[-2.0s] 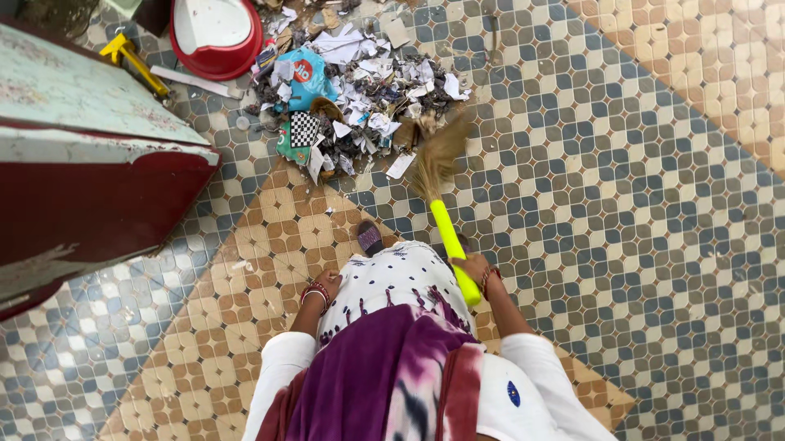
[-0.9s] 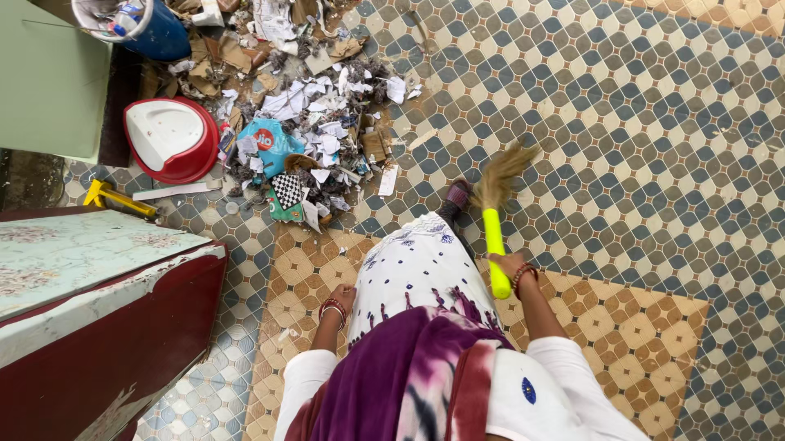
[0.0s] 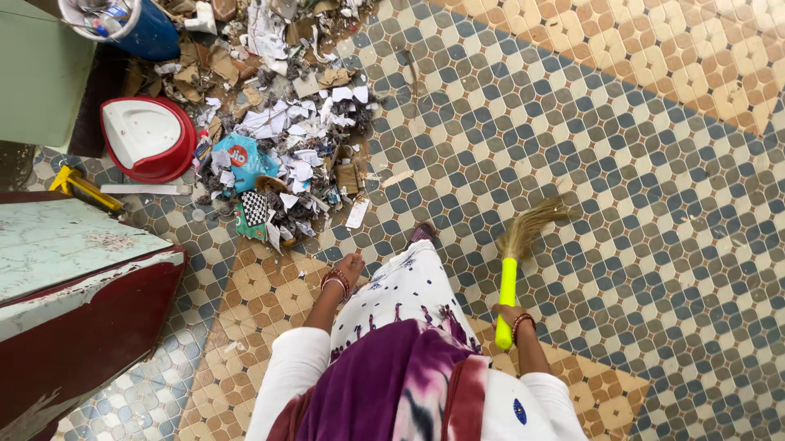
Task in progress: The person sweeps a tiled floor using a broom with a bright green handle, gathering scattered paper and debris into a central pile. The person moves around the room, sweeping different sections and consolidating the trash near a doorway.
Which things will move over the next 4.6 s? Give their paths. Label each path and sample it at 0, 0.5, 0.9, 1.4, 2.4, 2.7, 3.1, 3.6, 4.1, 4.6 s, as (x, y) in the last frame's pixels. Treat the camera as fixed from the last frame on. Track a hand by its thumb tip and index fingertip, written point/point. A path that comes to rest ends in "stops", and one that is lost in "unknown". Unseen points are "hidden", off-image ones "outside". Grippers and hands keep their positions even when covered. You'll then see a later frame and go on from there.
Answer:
grass broom with bright green handle: (509, 263) (450, 179) (555, 206) (522, 141) (586, 49) (564, 22) outside outside outside outside
left hand: (368, 256)/(365, 253) (378, 248)/(370, 246) (409, 215)/(400, 213) (429, 146)/(420, 148) (441, 105)/(433, 113) (495, 60)/(480, 67) (580, 12)/(567, 16) (547, 34)/(532, 46) outside outside
right hand: (487, 302)/(491, 311) (484, 249)/(495, 237) (538, 283)/(542, 287) (518, 208)/(524, 212) (585, 106)/(592, 114) (626, 78)/(629, 76) (707, 48)/(706, 61) (663, 46)/(664, 49) (710, 14)/(708, 18) outside

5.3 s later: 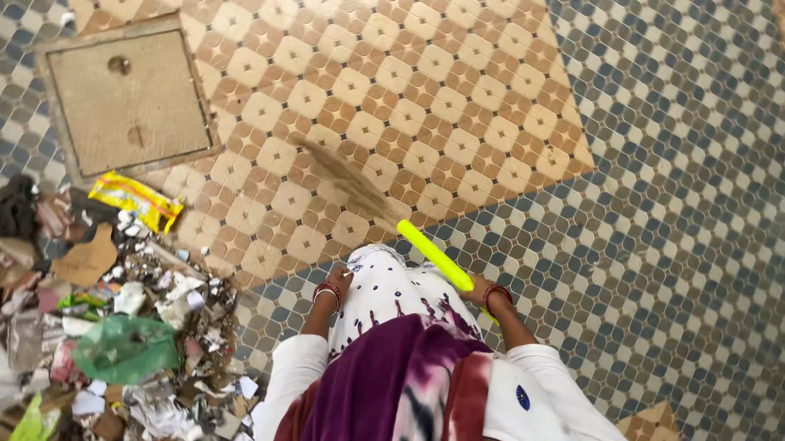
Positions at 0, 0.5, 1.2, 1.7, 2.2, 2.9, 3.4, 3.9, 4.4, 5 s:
grass broom with bright green handle: (405, 228) (507, 243) (455, 167) (586, 185) (466, 122) (600, 75) (463, 10) outside outside outside
left hand: (356, 270)/(352, 267) (330, 292)/(326, 296) (378, 212)/(372, 212) (414, 215)/(404, 217) (435, 166)/(425, 170) (453, 74)/(441, 81) (441, 63)/(429, 73) (444, 56)/(434, 67) outside/(466, 9) outside
right hand: (457, 296)/(462, 284) (477, 260)/(481, 267) (498, 243)/(503, 225) (556, 200)/(557, 209) (518, 171)/(520, 161) (575, 99)/(578, 110) (521, 50)/(514, 47) (572, 11)/(573, 19) outside outside

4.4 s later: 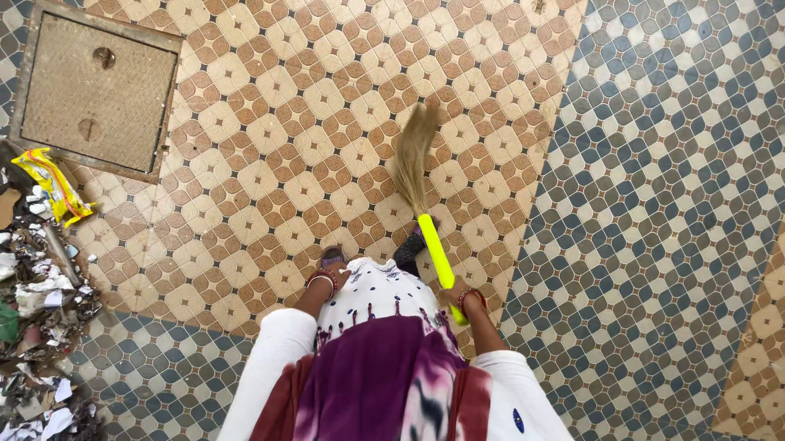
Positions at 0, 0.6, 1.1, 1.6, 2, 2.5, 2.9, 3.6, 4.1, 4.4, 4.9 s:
grass broom with bright green handle: (424, 220) (561, 206) (464, 163) (588, 156) (562, 117) (476, 17) (592, 22) outside outside outside outside
left hand: (352, 272)/(347, 267) (377, 249)/(369, 248) (394, 230)/(386, 230) (425, 171)/(416, 173) (429, 119)/(420, 122) (429, 81)/(422, 87) (412, 106)/(404, 111) outside (484, 25)/(472, 40) (485, 1)/(475, 17) outside
right hand: (438, 291)/(450, 283) (529, 233)/(534, 239) (495, 229)/(503, 219) (555, 216)/(556, 220) (532, 167)/(542, 173) (525, 98)/(532, 91) (565, 60)/(569, 69) (633, 1)/outside outside outside outside

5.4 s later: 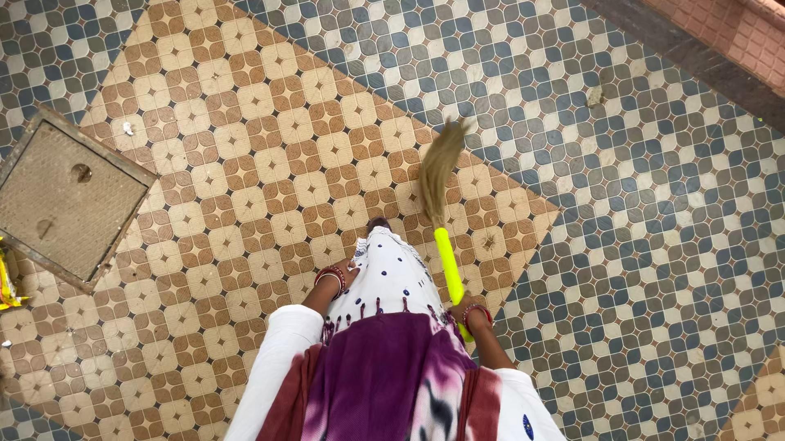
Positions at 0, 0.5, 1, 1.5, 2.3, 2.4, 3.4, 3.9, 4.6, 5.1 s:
grass broom with bright green handle: (440, 233) (494, 187) (513, 183) (539, 118) (519, 100) (503, 87) (477, 29) outside outside outside
left hand: (361, 268)/(355, 264) (358, 239)/(354, 237) (360, 232)/(355, 235) (450, 153)/(444, 155) (451, 158)/(442, 164) (460, 148)/(449, 151) (415, 93)/(406, 101) (396, 70)/(391, 80) (384, 56)/(378, 70) outside
right hand: (446, 312)/(457, 305) (481, 276)/(495, 269) (486, 240)/(496, 245) (561, 210)/(573, 201) (551, 160)/(555, 153) (551, 144)/(556, 137) (510, 86)/(519, 80) (511, 15)/(520, 16) outside outside

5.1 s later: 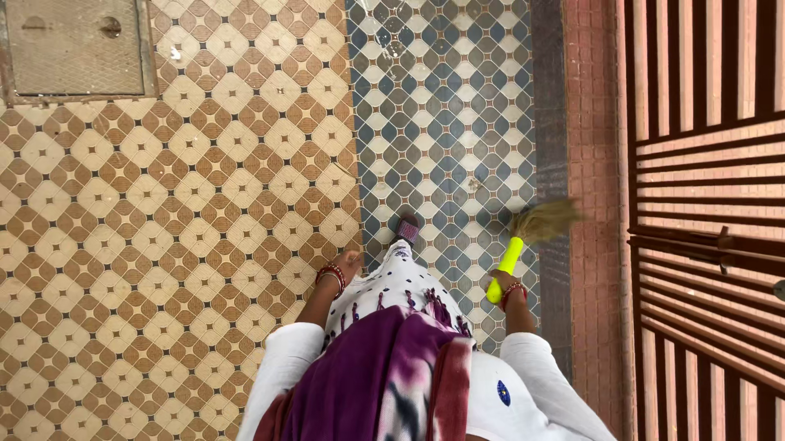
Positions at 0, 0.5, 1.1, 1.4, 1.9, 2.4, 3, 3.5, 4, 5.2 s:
grass broom with bright green handle: (516, 244) (433, 165) (514, 166) (439, 109) (491, 47) (434, 16) outside outside outside (455, 85)
left hand: (362, 260)/(359, 255) (342, 258)/(339, 262) (359, 188)/(353, 193) (366, 144)/(359, 149) (354, 105)/(350, 110) (345, 157)/(342, 166) (406, 1)/(399, 6) (410, 84)/(405, 97) (424, 50)/(418, 64) (482, 118)/(481, 127)
right hand: (486, 268)/(489, 274) (461, 229)/(470, 222) (489, 204)/(494, 213) (454, 177)/(465, 181) (485, 126)/(495, 132) (451, 81)/(461, 90) outside/(530, 0) outside outside (471, 1)/(460, 1)

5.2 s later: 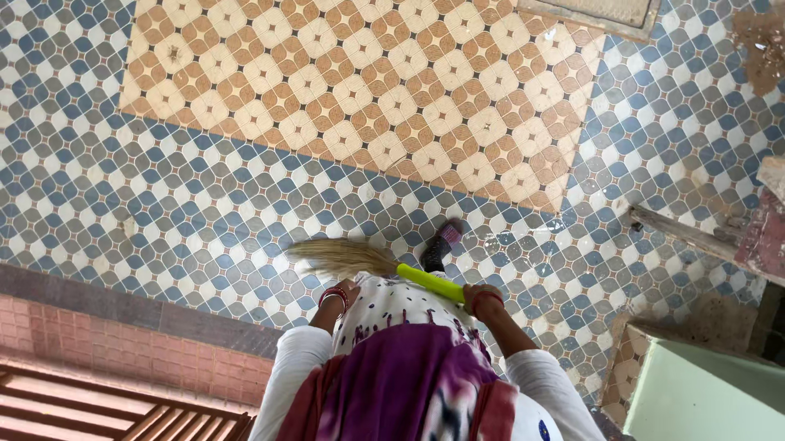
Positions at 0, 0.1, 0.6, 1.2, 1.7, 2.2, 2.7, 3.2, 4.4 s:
grass broom with bright green handle: (402, 271) (430, 258) (507, 156) (483, 168) (428, 90) (405, 105) (402, 28) (410, 25) outside
left hand: (364, 287)/(359, 285) (382, 276)/(377, 273) (413, 244)/(407, 247) (401, 225)/(394, 224) (366, 160)/(361, 164) (338, 130)/(334, 132) (341, 128)/(338, 135) (353, 59)/(349, 71) outside
right hand: (467, 303)/(472, 294) (494, 295)/(498, 287) (523, 242)/(536, 241) (529, 222)/(541, 216) (472, 168)/(486, 163) (453, 151)/(464, 144) (434, 106)/(451, 105) (466, 58)/(477, 55) outside

